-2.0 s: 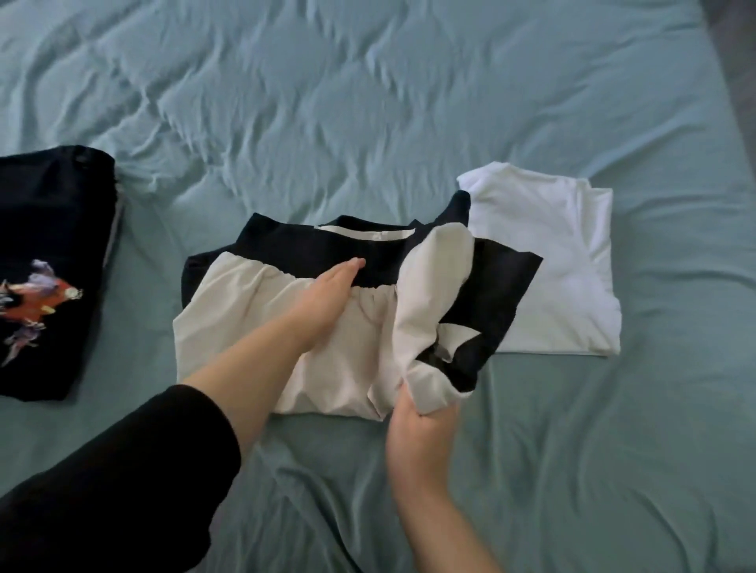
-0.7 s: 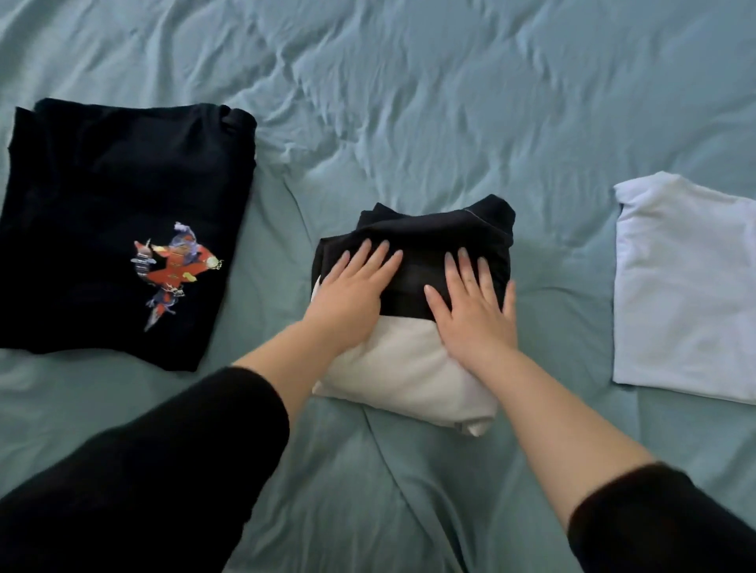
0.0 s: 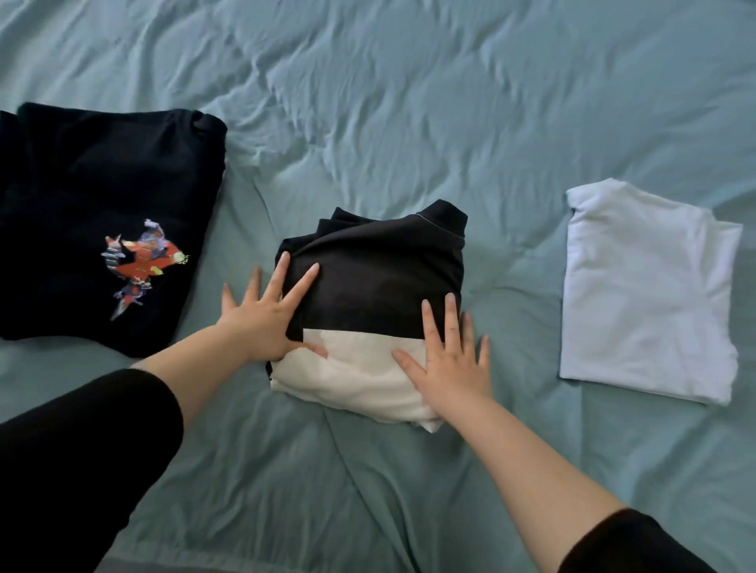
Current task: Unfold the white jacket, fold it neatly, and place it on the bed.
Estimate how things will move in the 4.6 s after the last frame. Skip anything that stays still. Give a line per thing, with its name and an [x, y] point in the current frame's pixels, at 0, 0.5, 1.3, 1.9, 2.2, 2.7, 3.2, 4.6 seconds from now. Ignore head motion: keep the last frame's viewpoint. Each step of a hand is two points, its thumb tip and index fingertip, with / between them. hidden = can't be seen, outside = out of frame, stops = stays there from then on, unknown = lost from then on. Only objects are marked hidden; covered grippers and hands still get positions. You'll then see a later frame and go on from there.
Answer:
black and cream jacket: [369, 319] [399, 319] [684, 291] [635, 287] [651, 293] [662, 297] [671, 319] hidden
folded white T-shirt: [650, 293] [650, 293] [650, 293] [650, 293] [650, 293] [624, 187] [613, 217] hidden
left hand: [335, 351]/[314, 263] [371, 303]/[340, 305] [699, 332]/[680, 228] [640, 363]/[632, 261] [665, 361]/[642, 258] [644, 281]/[576, 293] [663, 318]/[644, 332] unknown
right hand: [396, 349]/[429, 301] [448, 340]/[470, 309] [679, 334]/[750, 274] [629, 346]/[673, 273] [646, 347]/[672, 271] outside/[715, 331] [721, 315]/[694, 322] unknown

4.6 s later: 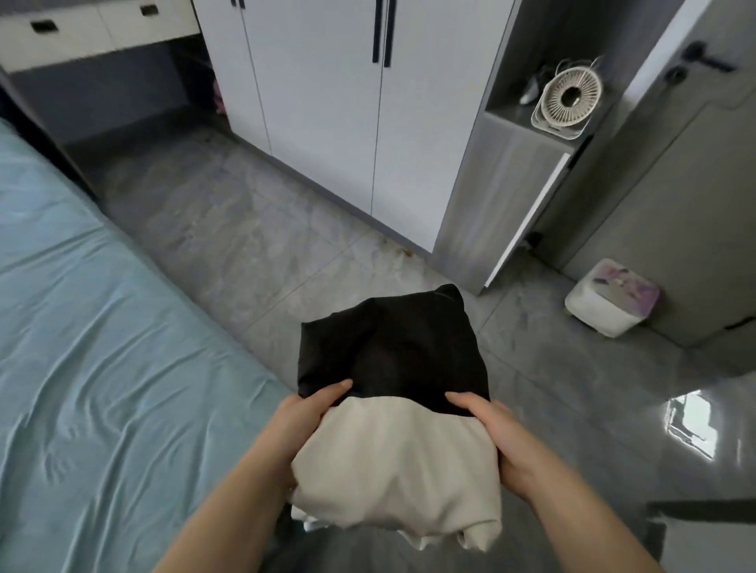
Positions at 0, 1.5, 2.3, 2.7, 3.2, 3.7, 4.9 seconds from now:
black and cream jacket: [396, 408] [312, 80] [147, 35] [113, 12] [28, 10] outside outside
folded white T-shirt: [307, 520] hidden hidden hidden hidden hidden outside
left hand: [354, 383]/[348, 397] [283, 105]/[289, 116] [124, 52]/[132, 67] [93, 29]/[102, 39] [10, 29]/[21, 32] outside outside
right hand: [442, 397]/[439, 396] [328, 89]/[323, 98] [169, 43]/[170, 54] [131, 20]/[135, 31] [49, 20]/[58, 30] outside outside

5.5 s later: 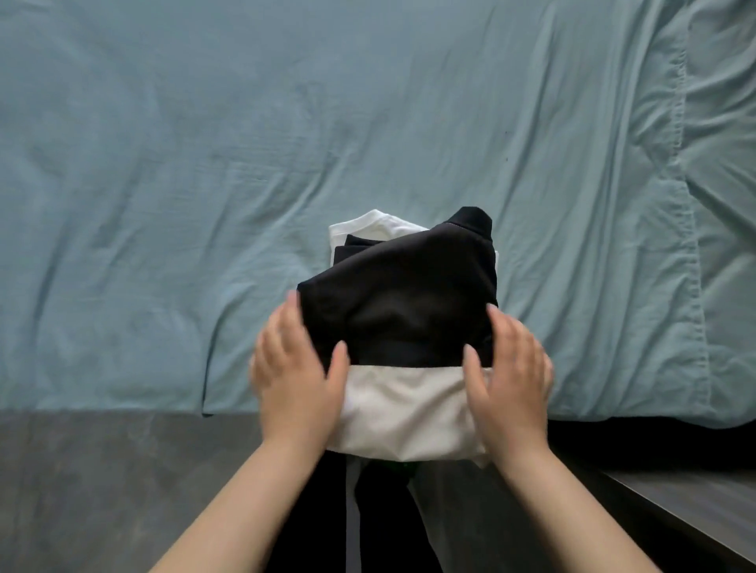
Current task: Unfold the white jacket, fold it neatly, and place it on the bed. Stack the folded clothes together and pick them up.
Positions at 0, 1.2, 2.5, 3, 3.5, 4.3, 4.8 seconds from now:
left hand: [341, 335]/[290, 290] outside outside unknown
right hand: [467, 343]/[491, 304] outside outside outside outside outside outside

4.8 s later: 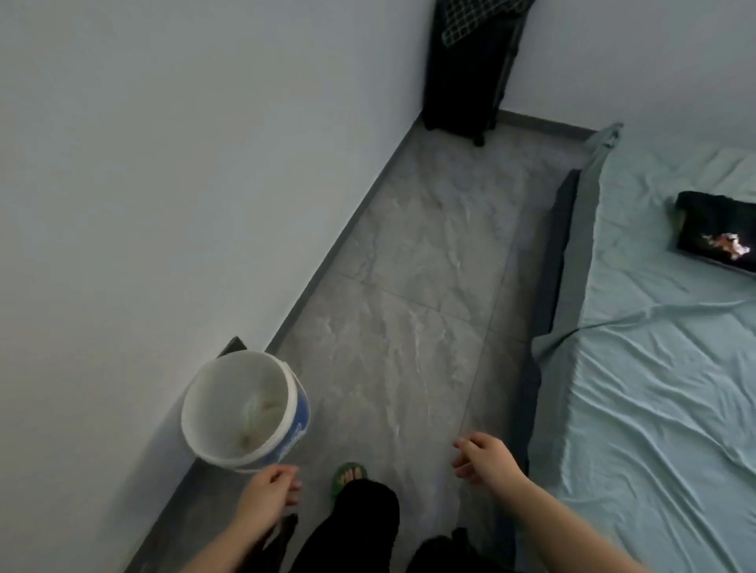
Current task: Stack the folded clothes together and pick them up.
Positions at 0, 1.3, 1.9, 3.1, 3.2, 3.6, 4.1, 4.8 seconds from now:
folded black garment with colorful print: [721, 230] [721, 230] [721, 230] [721, 230] [721, 230] [721, 230] [721, 230] [691, 220]
left hand: [292, 472]/[298, 476] [437, 145]/[439, 152] [526, 116]/[525, 124] [708, 172]/[706, 178] [740, 190]/[742, 195] [746, 232]/outside [731, 207]/outside [705, 209]/[698, 214]
right hand: [460, 445]/[454, 453] [519, 188]/[515, 191] [591, 192]/[585, 192] [715, 208]/[709, 208] [742, 217]/[742, 215] [752, 250]/outside [744, 232]/outside [715, 228]/[681, 251]

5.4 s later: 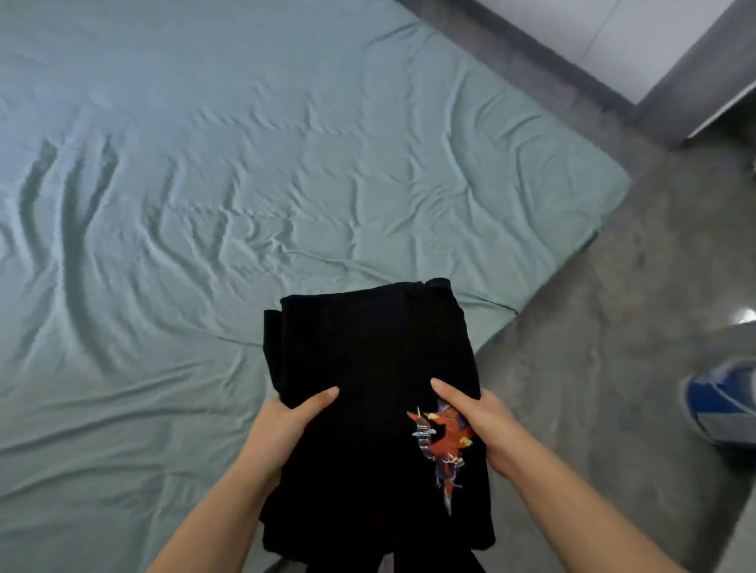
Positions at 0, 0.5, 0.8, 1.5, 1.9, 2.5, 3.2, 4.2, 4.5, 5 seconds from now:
folded black garment with colorful print: [372, 419] [715, 452] outside outside outside outside outside outside outside outside
left hand: [337, 388]/[323, 378] [713, 401]/[655, 379] outside outside outside outside outside outside outside outside
right hand: [429, 387]/[431, 388] outside outside outside outside outside outside outside outside outside

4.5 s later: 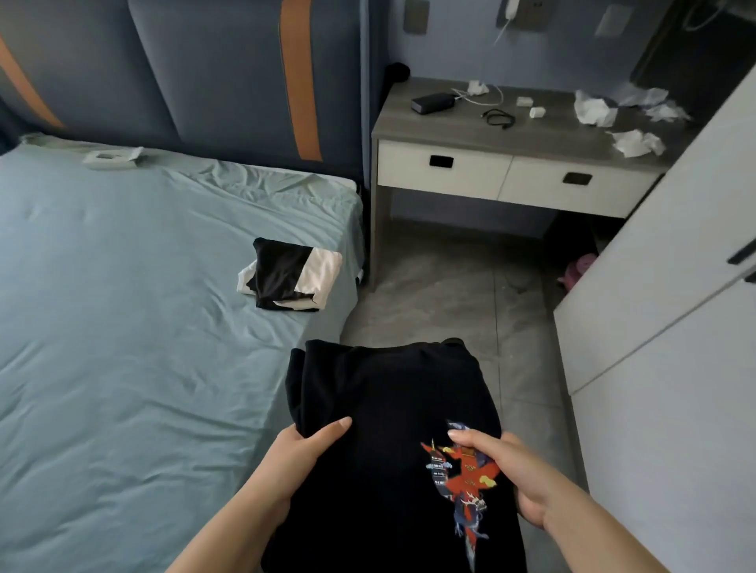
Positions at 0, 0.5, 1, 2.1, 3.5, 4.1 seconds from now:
folded black garment with colorful print: [396, 467] [391, 303] [300, 233] [295, 227] [292, 251] [295, 243]
left hand: [352, 421]/[347, 424] [348, 289]/[346, 300] [263, 231]/[265, 246] [273, 236]/[275, 254] [302, 250]/[270, 256] [272, 258]/[267, 265]
right hand: [447, 442]/[458, 448] [416, 273]/[425, 285] [318, 211]/[323, 223] [295, 208]/[296, 220] [297, 247]/[282, 241] [286, 220]/[287, 225]

